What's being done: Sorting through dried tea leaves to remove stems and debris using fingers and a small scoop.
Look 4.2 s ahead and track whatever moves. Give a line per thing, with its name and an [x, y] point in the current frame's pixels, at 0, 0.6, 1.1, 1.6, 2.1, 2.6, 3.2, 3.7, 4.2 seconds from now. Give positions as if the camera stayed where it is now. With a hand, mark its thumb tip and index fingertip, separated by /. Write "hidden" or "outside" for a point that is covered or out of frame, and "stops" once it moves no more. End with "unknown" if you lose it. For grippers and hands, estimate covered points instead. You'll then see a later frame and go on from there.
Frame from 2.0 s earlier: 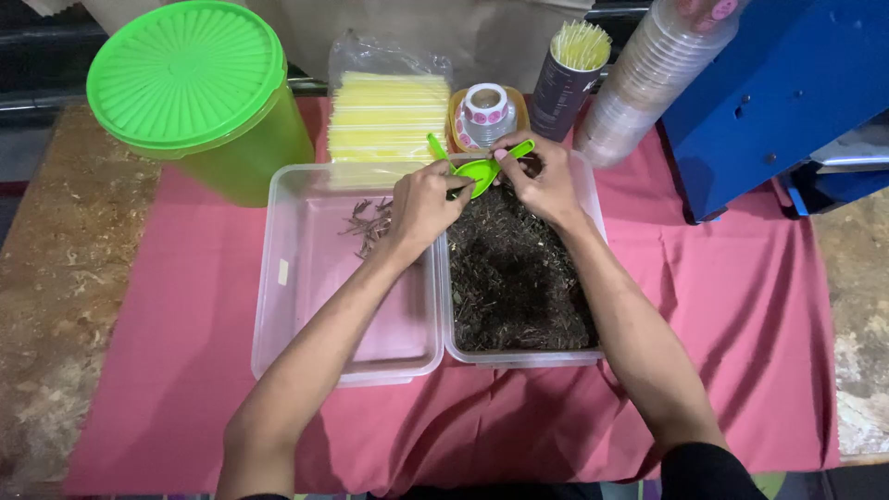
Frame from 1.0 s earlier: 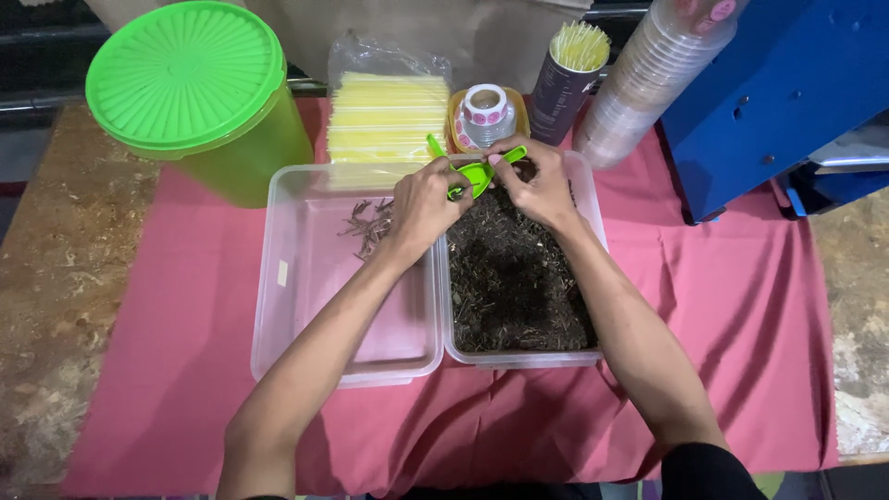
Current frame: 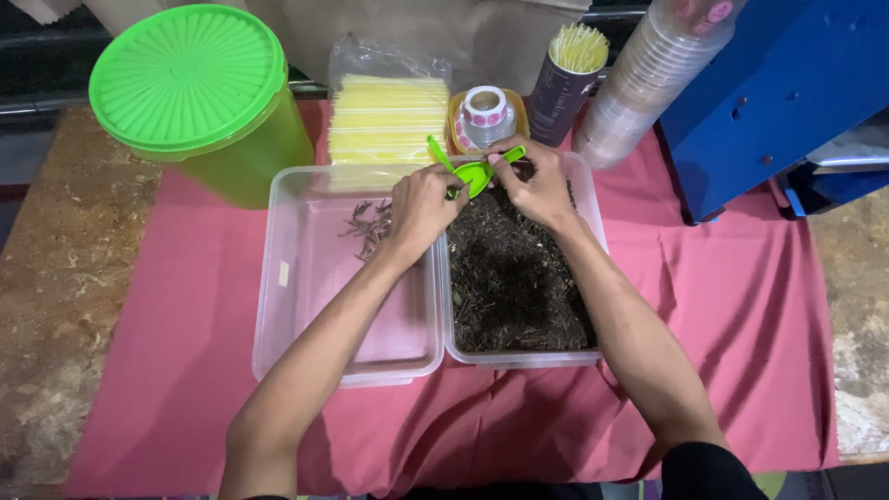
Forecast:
small green plastic scoop: [485, 171] [493, 176] [496, 175] [499, 179] [514, 165] [552, 159] [550, 159] [560, 220] [530, 170]
left hand: [470, 189]/[463, 191] [475, 198]/[469, 193] [458, 212]/[447, 209] [408, 242]/[395, 230] [428, 211]/[427, 212] [452, 231]/[448, 225] [482, 221]/[487, 217] [481, 220]/[479, 215] [479, 213]/[473, 213]
right hand: [496, 159]/[488, 151] [497, 166]/[492, 167] [506, 163]/[491, 155] [509, 156]/[499, 146] [524, 141]/[512, 134] [561, 132]/[550, 119] [549, 174]/[548, 175] [552, 211]/[550, 206] [522, 158]/[516, 154]

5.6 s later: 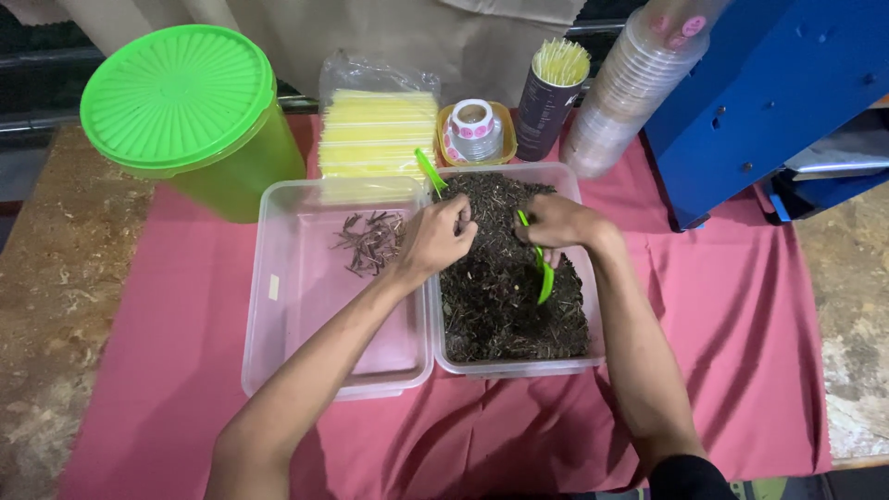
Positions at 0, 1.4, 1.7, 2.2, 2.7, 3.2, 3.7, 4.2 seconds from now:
small green plastic scoop: [540, 264] [555, 189] [548, 226] [531, 196] [515, 171] [490, 172] [477, 157] [478, 178]
left hand: [472, 227]/[464, 225] [475, 224]/[470, 221] [477, 226]/[478, 218] [482, 227]/[487, 219] [463, 223]/[464, 215] [468, 225]/[466, 220] [432, 198]/[441, 200] [432, 197]/[443, 201]
right hand: [519, 239]/[526, 225] [552, 170]/[544, 162] [532, 191]/[530, 191] [536, 170]/[526, 165] [505, 157]/[498, 156] [489, 153]/[478, 141] [492, 150]/[486, 147] [485, 170]/[482, 166]

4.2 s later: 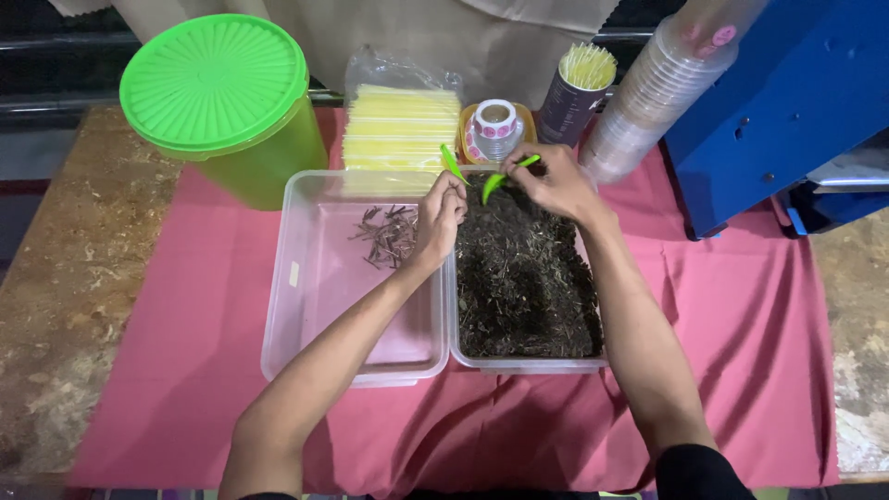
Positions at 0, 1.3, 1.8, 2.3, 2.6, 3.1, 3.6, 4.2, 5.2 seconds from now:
small green plastic scoop: [501, 176] [485, 173] [500, 174] [495, 174] [487, 177] [498, 182] [500, 185] [523, 179] [527, 181]
left hand: [454, 193]/[465, 197] [448, 186]/[456, 187] [451, 187]/[458, 186] [450, 188]/[461, 187] [448, 186]/[458, 186] [451, 189]/[461, 187] [453, 188]/[462, 187] [482, 207]/[495, 194] [479, 198]/[487, 191]
right hand: [509, 169]/[505, 164] [499, 187]/[487, 180] [510, 177]/[502, 171] [513, 173]/[504, 164] [508, 178]/[499, 171] [514, 170]/[507, 166] [514, 166]/[510, 165] [542, 146]/[535, 141] [549, 148]/[542, 139]

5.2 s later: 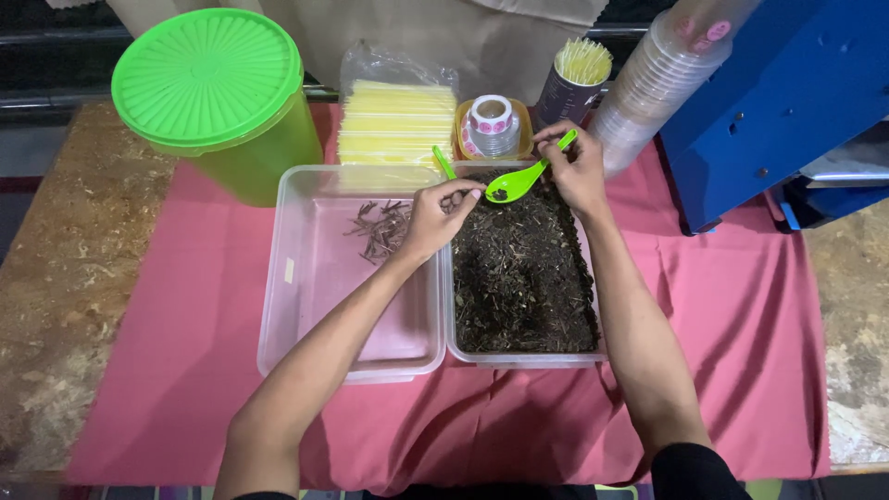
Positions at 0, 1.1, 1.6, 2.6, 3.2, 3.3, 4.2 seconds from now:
small green plastic scoop: [524, 176] [499, 183] [499, 187] [528, 167] [568, 170] [569, 172] [548, 168]
left hand: [476, 194]/[484, 187] [451, 194]/[459, 188] [414, 215]/[417, 212] [425, 189]/[424, 199] [480, 207]/[481, 206] [490, 208]/[499, 195] [481, 189]/[489, 173]
right hand: [546, 143]/[539, 135] [509, 156]/[501, 146] [506, 158]/[497, 146] [540, 135]/[530, 120] [575, 141]/[570, 131] [576, 135]/[575, 121] [545, 141]/[538, 118]

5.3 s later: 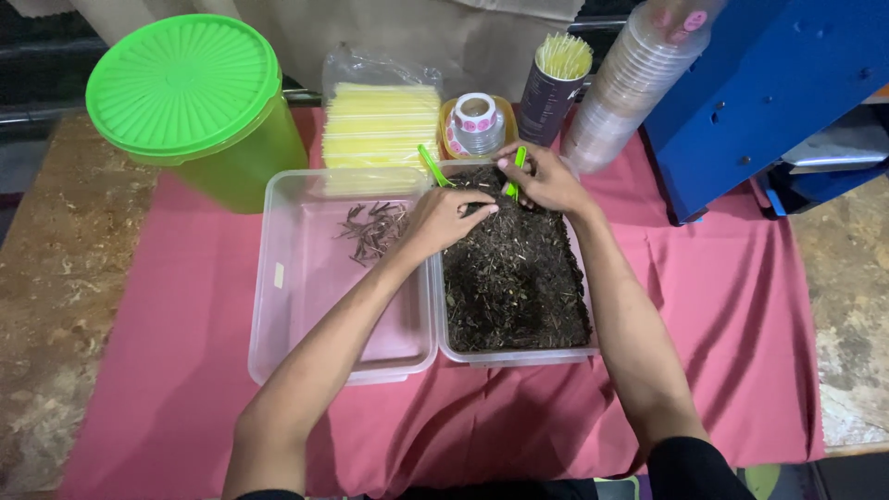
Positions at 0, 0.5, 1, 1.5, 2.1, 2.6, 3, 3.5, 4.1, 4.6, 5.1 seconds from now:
small green plastic scoop: [514, 174] [528, 159] [519, 163] [517, 166] [517, 166] [522, 171] [529, 162] [547, 167] [535, 159] [520, 166] [554, 178]
left hand: [492, 211]/[497, 204] [477, 202]/[486, 184] [479, 194]/[487, 177] [480, 199]/[484, 178] [476, 193]/[480, 186] [475, 185]/[472, 189] [474, 188]/[472, 190] [474, 191]/[472, 198] [475, 187]/[471, 196] [480, 202]/[483, 198] [463, 175]/[467, 179]
right hand: [504, 161]/[499, 152] [524, 134]/[518, 124] [516, 137]/[511, 124] [514, 135]/[508, 122] [513, 139]/[507, 125] [508, 153]/[503, 139] [522, 139]/[516, 123] [537, 160]/[536, 154] [516, 164]/[510, 154] [512, 146]/[503, 132] [554, 138]/[553, 132]

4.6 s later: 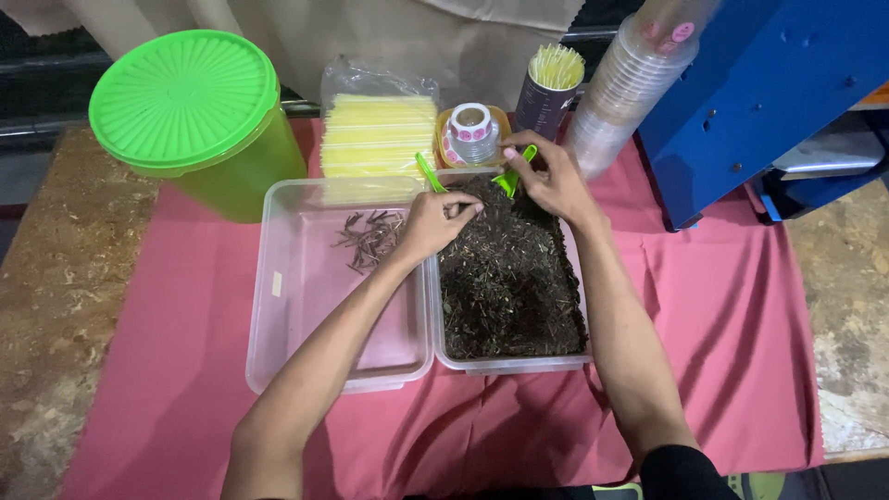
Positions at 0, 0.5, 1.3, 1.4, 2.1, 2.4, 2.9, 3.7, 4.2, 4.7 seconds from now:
small green plastic scoop: [513, 175] [548, 187] [546, 185] [542, 185] [519, 182] [513, 184] [513, 195] [482, 271] [491, 235] [499, 180]
left hand: [474, 210]/[477, 207] [457, 184]/[461, 188] [470, 201]/[472, 195] [470, 203]/[470, 197] [470, 205]/[475, 197] [465, 194]/[470, 188] [462, 189]/[465, 185] [466, 191]/[468, 185] [462, 188]/[465, 184] [452, 180]/[457, 190]
right hand: [504, 156]/[495, 142] [547, 147]/[546, 142] [546, 156]/[546, 145] [533, 163]/[537, 150] [510, 161]/[497, 151] [505, 158]/[492, 149] [489, 157]/[486, 145] [489, 266]/[462, 263] [484, 224]/[474, 223] [506, 157]/[499, 149]

